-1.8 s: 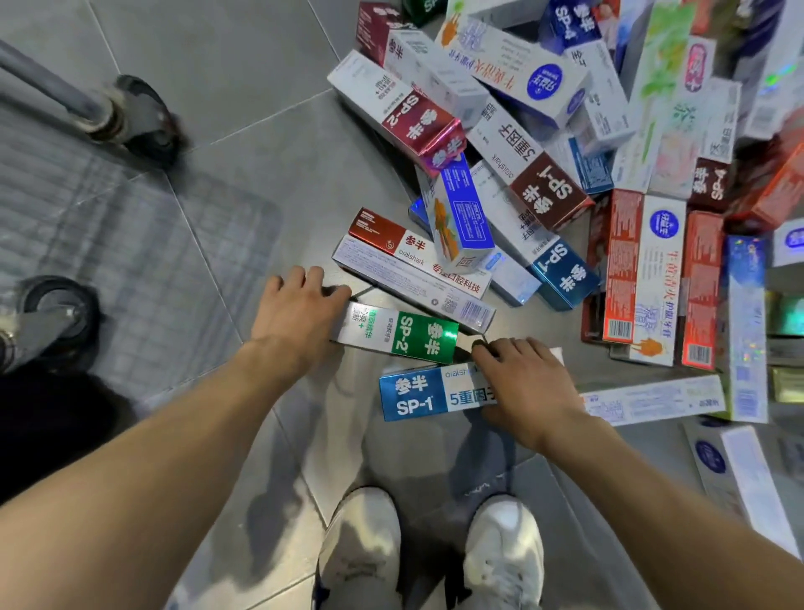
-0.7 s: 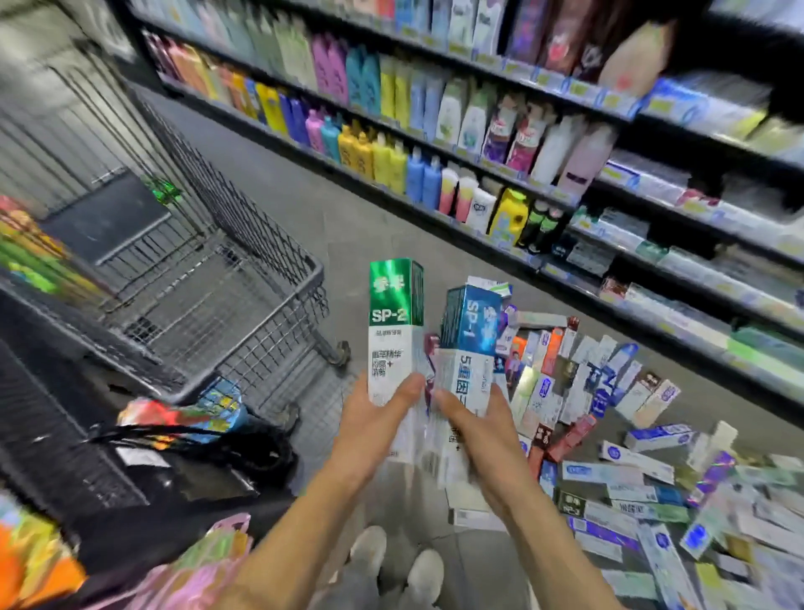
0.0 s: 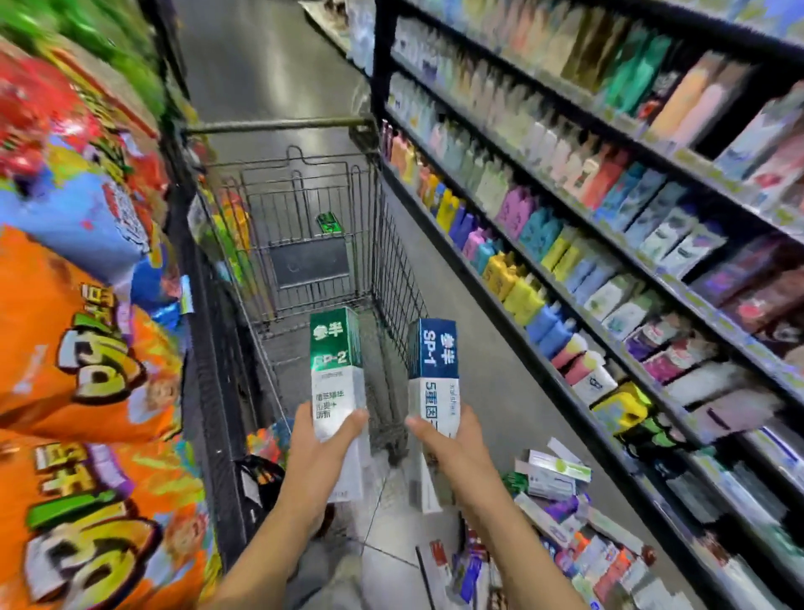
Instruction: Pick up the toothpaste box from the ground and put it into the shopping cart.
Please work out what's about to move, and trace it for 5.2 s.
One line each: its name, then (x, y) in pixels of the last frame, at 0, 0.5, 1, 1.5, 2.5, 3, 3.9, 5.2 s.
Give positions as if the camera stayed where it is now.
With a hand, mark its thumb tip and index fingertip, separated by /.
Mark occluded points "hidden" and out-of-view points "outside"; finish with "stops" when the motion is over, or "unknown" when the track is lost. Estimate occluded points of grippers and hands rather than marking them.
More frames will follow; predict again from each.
green and white SP-2 toothpaste box: (338, 402) (293, 336) (286, 316) (278, 333) (273, 338) (272, 344) (273, 338) (278, 348)
blue and white SP-1 toothpaste box: (435, 410) (365, 327) (343, 309) (320, 330) (314, 339) (298, 344) (291, 342) (296, 346)
left hand: (364, 408)/(343, 398) (313, 331)/(297, 339) (300, 312)/(282, 325) (290, 329)/(275, 339) (287, 339)/(267, 334) (288, 359)/(282, 346) (294, 345)/(283, 337) (499, 465)/(500, 429)
right hand: (407, 420)/(427, 401) (341, 337)/(355, 331) (330, 315)/(344, 309) (305, 327)/(320, 328) (305, 339)/(317, 331) (300, 338)/(298, 339) (298, 333)/(296, 333) (596, 525)/(624, 511)

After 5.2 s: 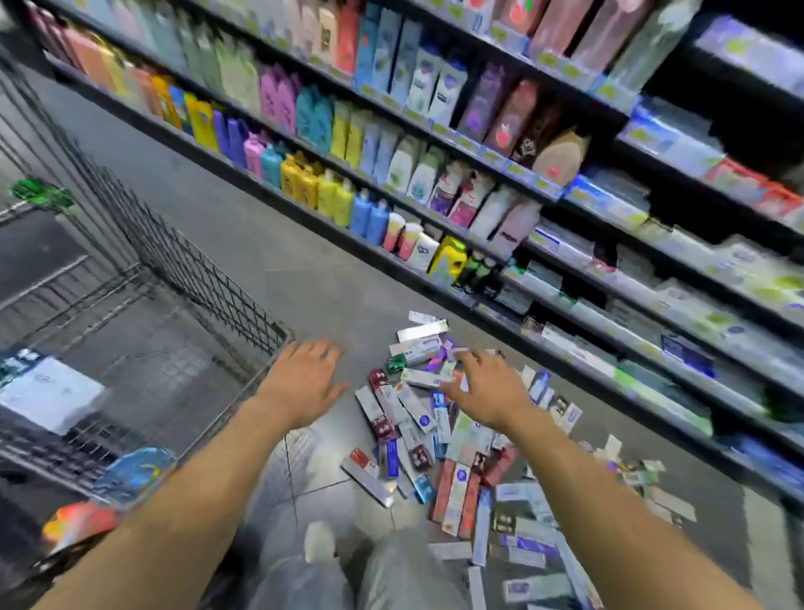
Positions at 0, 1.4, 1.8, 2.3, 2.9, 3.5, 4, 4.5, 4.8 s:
red and white SP-2 toothpaste box: (374, 413) (374, 413) (377, 415) (359, 443) (376, 460) (177, 477) (24, 410) (24, 342) (49, 334)
white toothpaste box with blue logo and orange picture: (389, 457) (389, 457) (389, 459) (388, 469) (409, 464) (275, 431) (76, 355) (65, 276) (86, 287)
left hand: (347, 382)/(337, 347) (369, 434)/(359, 425) (383, 414)/(381, 418) (364, 450)/(361, 447) (388, 477)/(377, 458) (243, 479)/(169, 456) (68, 389)/(7, 393) (34, 321)/(13, 337) (52, 311)/(47, 339)
right hand: (442, 381)/(459, 355) (386, 459)/(401, 449) (383, 457)/(391, 456) (388, 475)/(387, 475) (411, 486)/(411, 475) (250, 472)/(279, 417) (74, 408)/(122, 349) (69, 315)/(99, 278) (95, 320)/(108, 299)

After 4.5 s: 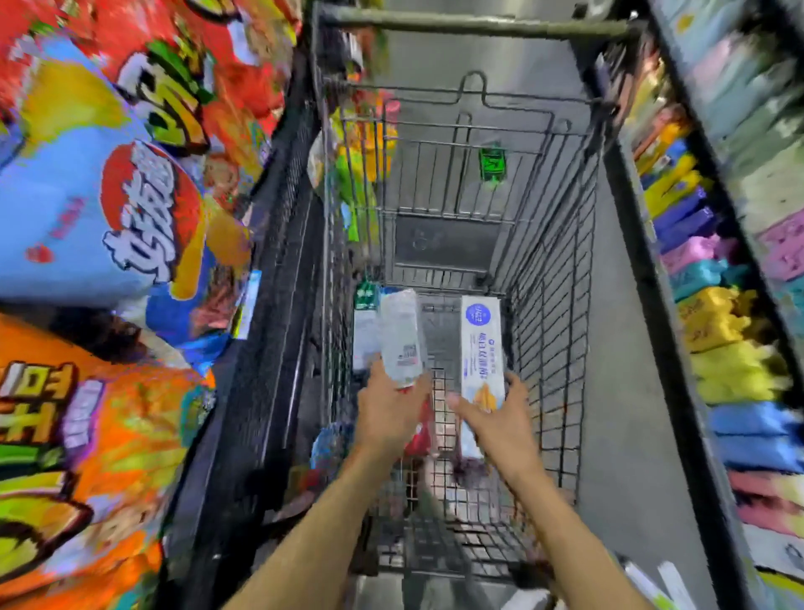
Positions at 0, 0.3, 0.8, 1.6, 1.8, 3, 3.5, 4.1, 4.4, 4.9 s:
red and white SP-2 toothpaste box: (404, 371) (416, 333) (408, 330) stops
white toothpaste box with blue logo and orange picture: (481, 375) (469, 340) (452, 332) (431, 337) (431, 338) (428, 314) stops
red and white SP-2 toothpaste box: (539, 603) (539, 603) (539, 603) (539, 603) (539, 603) (539, 603) (539, 603) (533, 594) (528, 593) outside
left hand: (426, 372)/(404, 361) (436, 327)/(412, 333) (422, 327)/(393, 327) (409, 329)/(400, 312) (411, 329)/(401, 312) outside outside (541, 608)/(538, 572) outside/(533, 578) outside/(540, 603)
right hand: (447, 392)/(493, 367) (448, 353)/(469, 341) (444, 334)/(456, 330) (431, 335)/(436, 337) (429, 334)/(440, 339) outside outside outside outside outside

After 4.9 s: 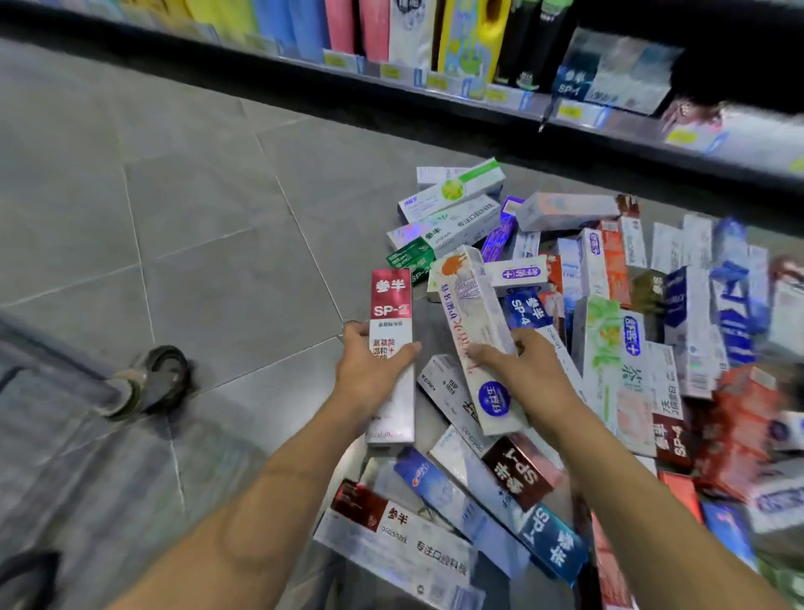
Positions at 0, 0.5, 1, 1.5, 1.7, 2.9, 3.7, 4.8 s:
red and white SP-2 toothpaste box: (391, 357) hidden hidden hidden hidden outside outside outside
white toothpaste box with orange lettering and blue logo: (479, 340) hidden hidden hidden hidden outside outside outside

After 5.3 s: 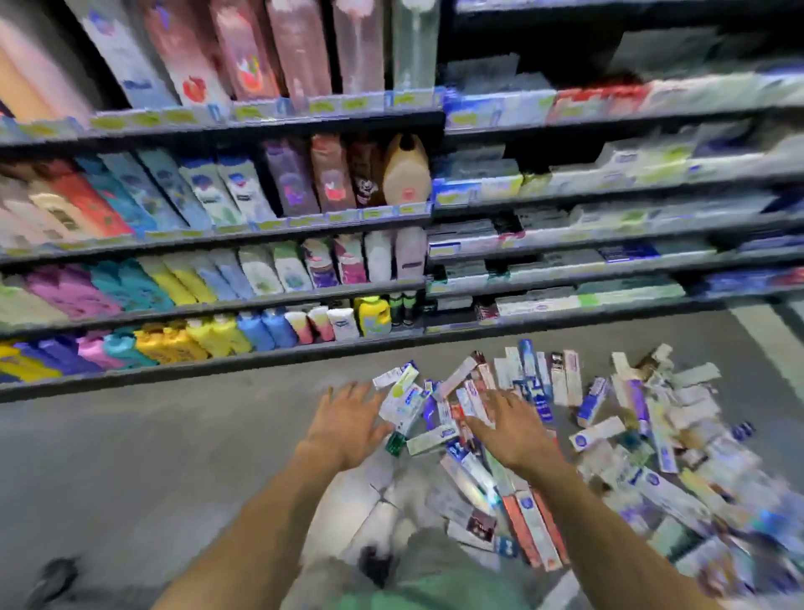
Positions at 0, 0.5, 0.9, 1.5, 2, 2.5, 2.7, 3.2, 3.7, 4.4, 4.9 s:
white toothpaste box with green stripe and lime picture: (398, 392) (398, 392) (398, 392) (398, 392) (397, 391) (397, 395) (400, 397) (388, 397) outside outside outside
green and white SP-2 toothpaste box: (407, 425) (407, 425) (407, 425) (407, 425) (410, 418) (407, 423) (406, 426) (374, 461) outside outside outside
left hand: (392, 420)/(387, 381) (431, 364)/(436, 342) (411, 349)/(419, 339) (391, 396)/(393, 388) (399, 400)/(395, 389) (396, 401)/(401, 395) (399, 402)/(405, 397) (394, 406)/(411, 400) outside outside outside
right hand: (469, 413)/(490, 386) (490, 407)/(512, 408) (437, 391)/(459, 399) (394, 420)/(409, 430) (398, 421)/(411, 430) (404, 422)/(407, 424) (402, 422)/(407, 427) (364, 448)/(388, 449) outside outside outside

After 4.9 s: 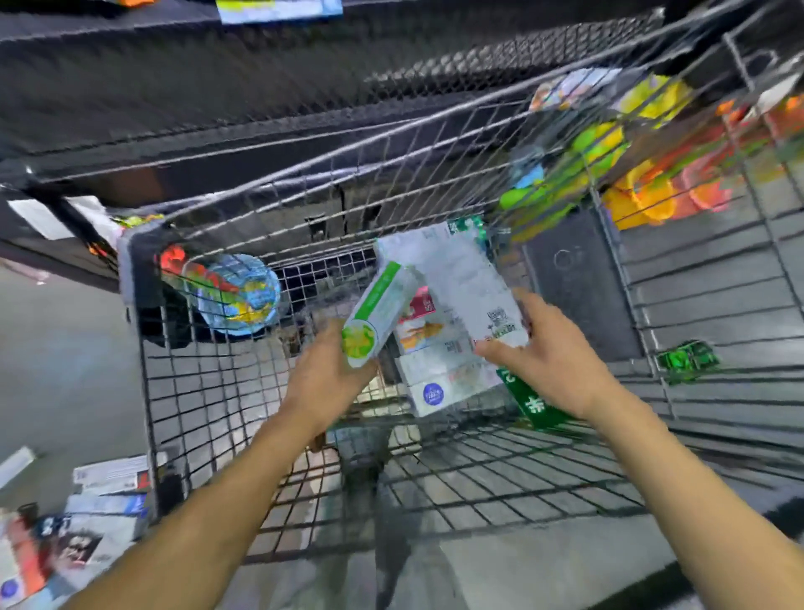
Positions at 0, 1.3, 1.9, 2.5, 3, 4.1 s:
white toothpaste box with green stripe and lime picture: (367, 333) (445, 230) (439, 231) (446, 227) (446, 227) hidden
green and white SP-2 toothpaste box: (496, 330) (472, 321) (467, 305) (439, 264) (443, 260) hidden
left hand: (377, 367)/(360, 338) (420, 255)/(432, 226) (401, 255)/(400, 230) (369, 233)/(361, 173) (377, 238)/(366, 173) unknown
right hand: (477, 346)/(492, 306) (479, 344)/(475, 315) (469, 324)/(464, 293) (448, 280)/(444, 252) (444, 266)/(451, 228) outside

